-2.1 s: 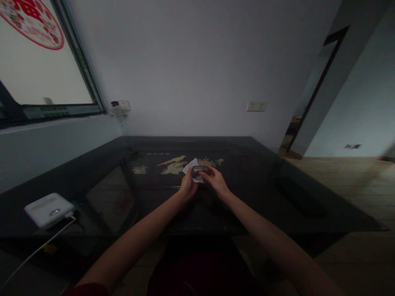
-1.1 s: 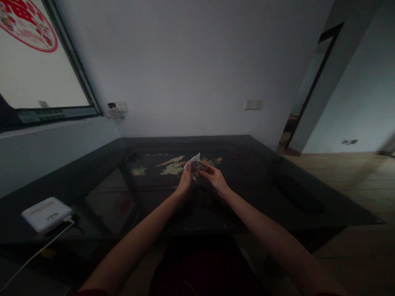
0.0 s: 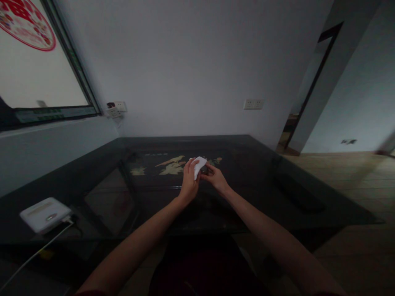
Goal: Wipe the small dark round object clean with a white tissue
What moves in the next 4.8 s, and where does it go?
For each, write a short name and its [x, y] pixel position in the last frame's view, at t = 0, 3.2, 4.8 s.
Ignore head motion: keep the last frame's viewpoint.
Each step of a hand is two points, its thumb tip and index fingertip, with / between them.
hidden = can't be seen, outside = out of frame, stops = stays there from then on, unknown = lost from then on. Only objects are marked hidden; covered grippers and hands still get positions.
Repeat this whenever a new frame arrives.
left hand: [200, 170]/[200, 161] [191, 164]/[196, 167] [196, 167]/[198, 164]

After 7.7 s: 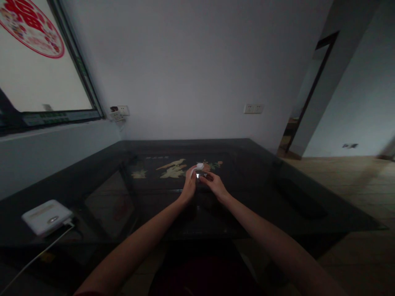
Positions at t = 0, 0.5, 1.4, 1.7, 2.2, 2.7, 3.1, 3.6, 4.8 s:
left hand: [194, 170]/[198, 168] [189, 169]/[197, 169] [188, 167]/[194, 170] [192, 171]/[198, 171] [194, 170]/[199, 170] [189, 170]/[195, 169] [191, 170]/[198, 170] [202, 176]/[203, 169] [196, 169]/[202, 174]
right hand: [200, 178]/[201, 173] [200, 177]/[199, 172] [199, 179]/[199, 175] [201, 176]/[202, 172] [199, 179]/[200, 173] [199, 177]/[199, 173] [198, 178]/[201, 168] [204, 173]/[207, 167] [197, 181]/[201, 170]

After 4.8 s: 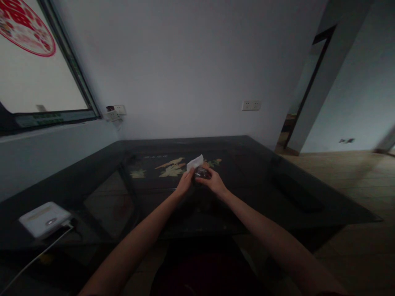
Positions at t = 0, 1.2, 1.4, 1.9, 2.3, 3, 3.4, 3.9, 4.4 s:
white tissue: [195, 163] [199, 166] [202, 168] [202, 164] [216, 176] [214, 175] [208, 166] [215, 175] [204, 167]
small dark round object: [202, 173] [207, 171] [209, 172] [212, 171] [214, 173] [217, 175] [213, 175] stops
left hand: [195, 167]/[200, 172] [199, 171]/[203, 175] [201, 178]/[207, 167] [204, 176]/[208, 162] [215, 191]/[224, 176] [213, 188]/[221, 174] [210, 178]/[214, 164] [214, 188]/[221, 174] [204, 175]/[206, 162]
right hand: [196, 179]/[199, 168] [205, 169]/[205, 166] [211, 165]/[206, 167] [216, 161]/[205, 165] unknown

